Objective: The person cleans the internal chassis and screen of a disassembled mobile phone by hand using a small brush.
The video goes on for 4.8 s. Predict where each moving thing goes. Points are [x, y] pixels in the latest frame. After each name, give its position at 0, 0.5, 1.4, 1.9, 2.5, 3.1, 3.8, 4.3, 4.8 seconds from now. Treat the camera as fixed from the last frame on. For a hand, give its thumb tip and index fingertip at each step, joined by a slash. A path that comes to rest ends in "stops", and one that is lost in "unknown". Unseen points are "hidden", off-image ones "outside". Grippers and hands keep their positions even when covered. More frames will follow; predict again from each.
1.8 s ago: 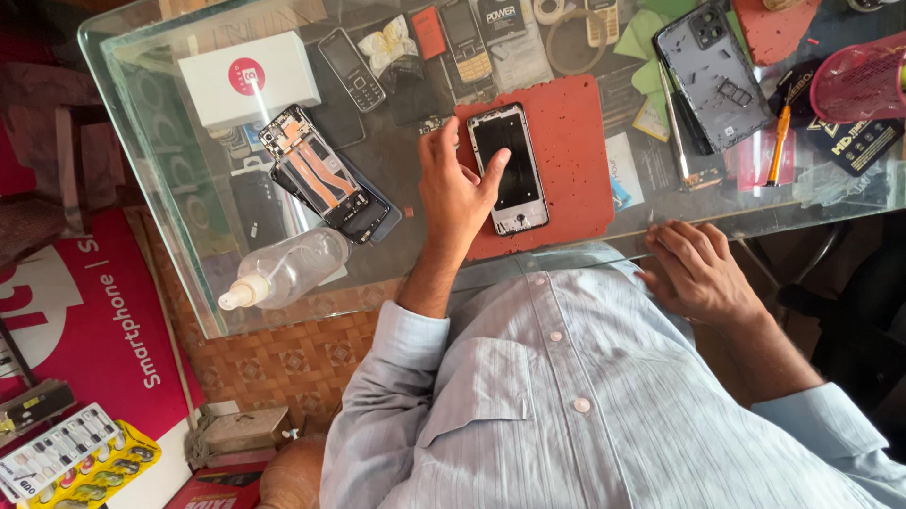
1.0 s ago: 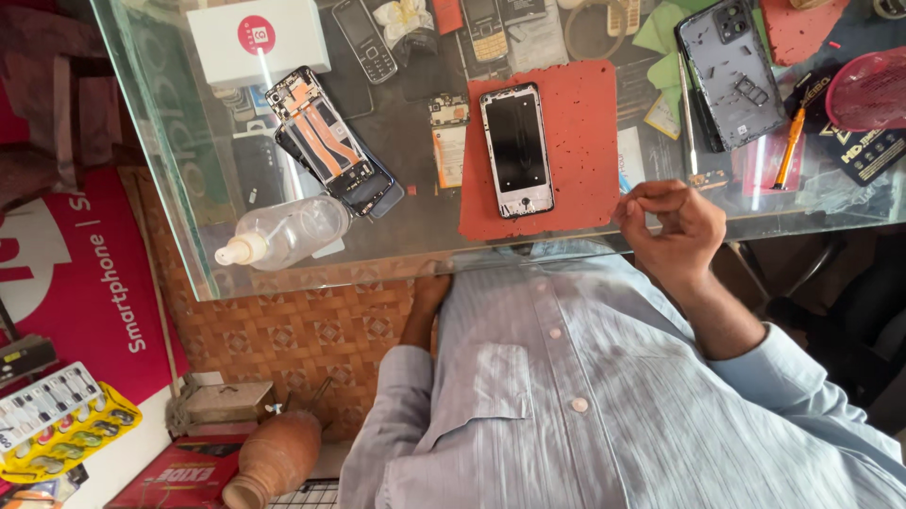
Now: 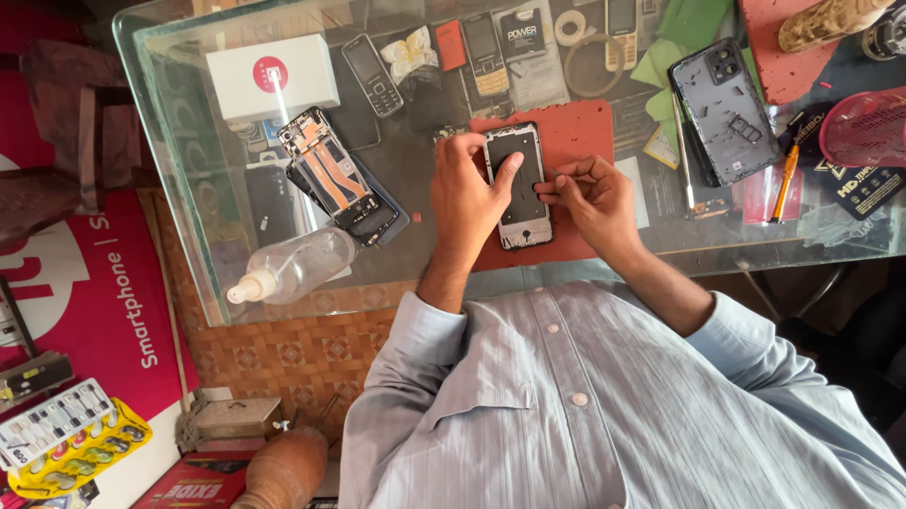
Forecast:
small metal scraper blade: [544, 187] [565, 147] hidden hidden hidden [548, 143] hidden hidden hidden
left hand: [523, 159]/[481, 138] [519, 155]/[501, 110] [514, 147]/[499, 102] [515, 146]/[500, 100] [516, 145]/[499, 101] [515, 147]/[498, 103] [520, 149]/[505, 105] stops
right hand: [562, 176]/[560, 177] [565, 154]/[567, 147] [532, 128]/[534, 120] [534, 136]/[538, 131] [544, 206]/[547, 200] [553, 151]/[555, 145] [538, 127]/[540, 120] stops

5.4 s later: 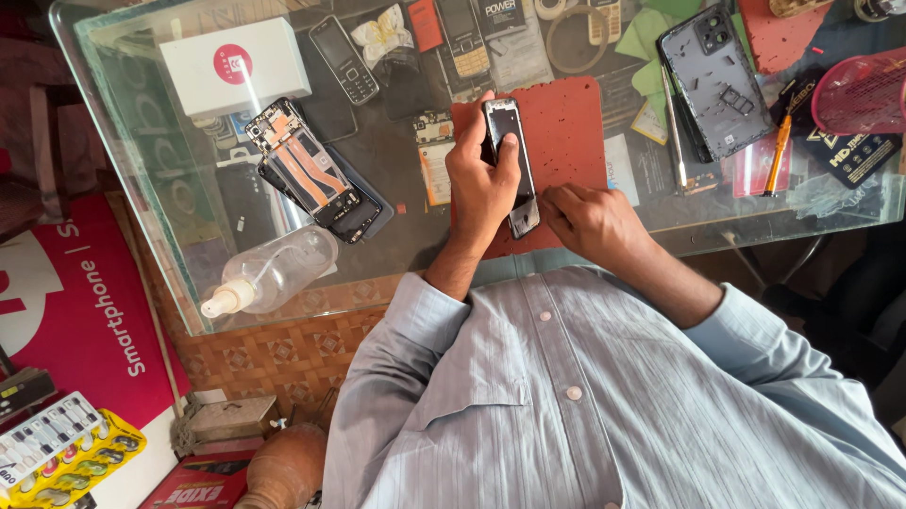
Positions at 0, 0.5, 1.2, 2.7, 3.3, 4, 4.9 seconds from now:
silver and black phone chassis: [511, 168] [511, 169] [514, 170] [497, 148] [493, 183] stops
left hand: [508, 134]/[489, 90] [508, 138]/[491, 93] [510, 138]/[491, 94] [486, 142]/[462, 97] [490, 173]/[474, 142] [489, 173]/[462, 151] [498, 186]/[464, 152]
right hand: [547, 213]/[551, 205] [544, 200]/[552, 194] [527, 110]/[525, 99] [551, 183]/[555, 179] [548, 167]/[549, 162] [548, 203]/[555, 200] [548, 187]/[551, 181]

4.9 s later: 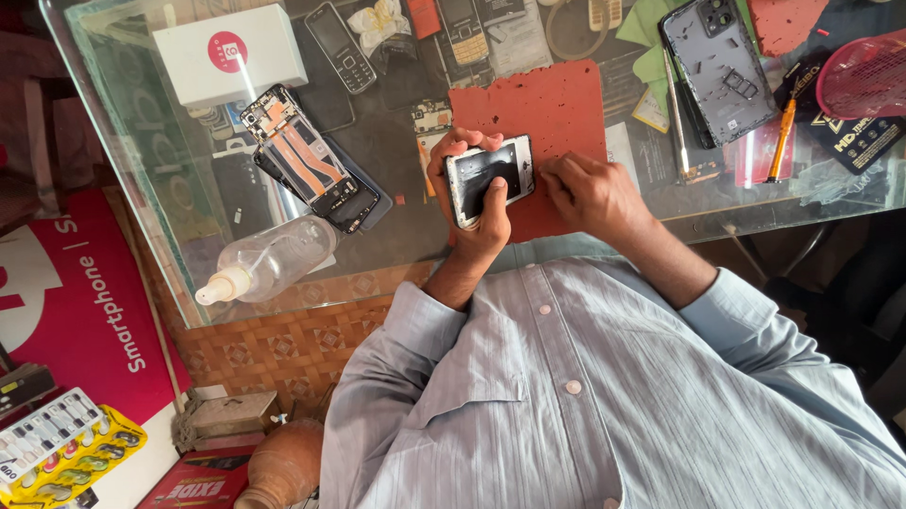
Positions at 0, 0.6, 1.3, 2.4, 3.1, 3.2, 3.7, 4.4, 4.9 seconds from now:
silver and black phone chassis: [490, 180] [490, 179] [481, 171] [487, 177] [490, 177] [489, 176] [490, 175] [514, 150] [513, 150]
left hand: [498, 179]/[464, 145] [497, 178]/[463, 142] [486, 168]/[441, 131] [492, 176]/[450, 141] [498, 176]/[460, 144] [498, 175]/[459, 143] [498, 173]/[457, 140] [519, 123]/[499, 89] [518, 122]/[501, 89]
right hand: [549, 181]/[552, 174] [552, 171]/[554, 166] [535, 145]/[547, 149] [545, 153]/[552, 151] [547, 151]/[549, 144] [545, 145]/[547, 138] [562, 184]/[566, 181] [533, 102]/[534, 90] [526, 97]/[529, 86]

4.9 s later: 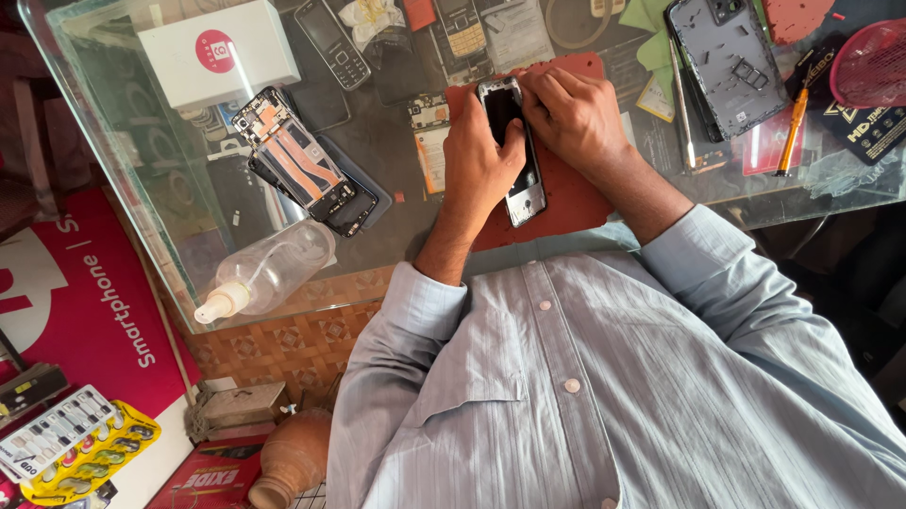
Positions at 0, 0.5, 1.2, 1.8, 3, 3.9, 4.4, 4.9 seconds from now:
silver and black phone chassis: [512, 151] [513, 151] [513, 151] [513, 152] [504, 157] [508, 163] [509, 162] [522, 174]
small metal scraper blade: hidden hidden hidden hidden hidden hidden [591, 154] [596, 128]
left hand: [518, 122]/[499, 86] [518, 120]/[496, 89] [519, 122]/[498, 89] [517, 121]/[501, 92] [501, 150]/[449, 112] [505, 159]/[460, 130] [492, 161]/[450, 128] [507, 187]/[472, 143]
right hand: [525, 95]/[528, 84] [525, 97]/[526, 84] [527, 96]/[529, 85] [534, 126]/[546, 124] [564, 130]/[568, 131] [566, 137]/[571, 136] [591, 160]/[594, 153] [592, 139]/[599, 138]

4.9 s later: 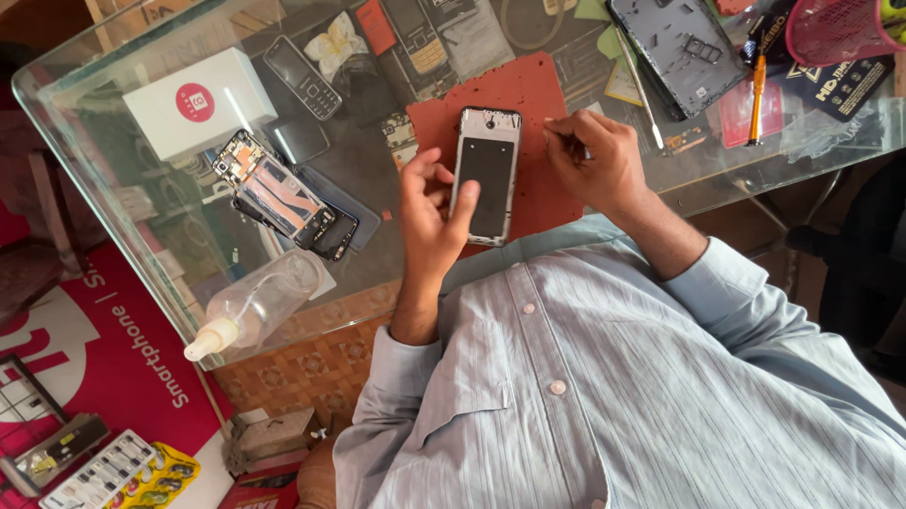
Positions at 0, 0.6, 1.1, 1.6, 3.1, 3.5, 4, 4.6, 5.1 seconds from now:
small metal scraper blade: [549, 120] [520, 113] [503, 105] [489, 99] hidden [547, 111] [568, 54] stops
stained bottle with needle nozzle: hidden hidden hidden hidden hidden hidden hidden [591, 86] [553, 128]
left hand: [473, 190]/[433, 153] [507, 178]/[480, 168] [489, 158]/[444, 113] [489, 161]/[449, 89] [489, 158]/[449, 89] [493, 159]/[454, 90] [491, 160]/[454, 92] [491, 155]/[450, 89] [490, 156]/[451, 85]
right hand: [547, 131]/[554, 129] [527, 122]/[528, 116] [508, 111]/[510, 107] [497, 107]/[499, 99] [546, 218]/[547, 214] [549, 112]/[548, 106] [684, 6]/outside [586, 103]/[592, 56] [542, 146]/[541, 96]

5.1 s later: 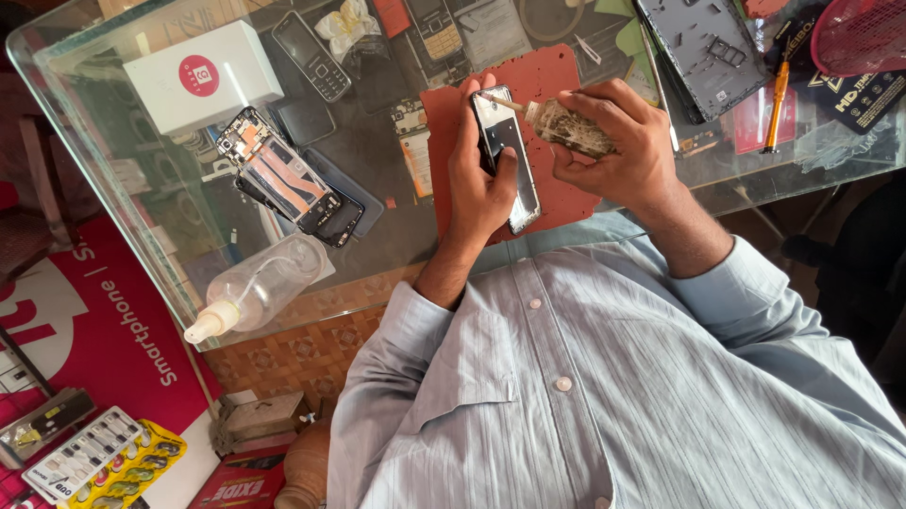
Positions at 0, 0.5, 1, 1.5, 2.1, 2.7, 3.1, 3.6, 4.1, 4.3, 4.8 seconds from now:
silver and black phone chassis: [505, 157] [506, 157] [506, 156] [506, 157] [507, 153] [508, 155] [508, 153] [512, 150] [537, 150] [546, 147] [648, 86]
stained bottle with needle nozzle: [572, 127] [592, 121] [599, 143] [634, 243] [629, 245] [636, 239] [637, 234] [698, 76] outside stops
left hand: [504, 152]/[469, 78] [504, 151]/[472, 77] [506, 151]/[472, 77] [506, 151]/[472, 80] [510, 150]/[470, 87] [510, 150]/[469, 87] [509, 149]/[470, 85] [511, 145]/[473, 85] [526, 138]/[514, 96] [539, 127]/[529, 91] [650, 60]/[637, 26]
right hand: [559, 145]/[563, 94] [579, 137]/[586, 90] [587, 161]/[593, 117] [624, 265]/[622, 223] [611, 264]/[615, 222] [618, 257]/[622, 217] [619, 255]/[622, 213] [670, 103]/[714, 58] outside [671, 41]/[674, 35] outside

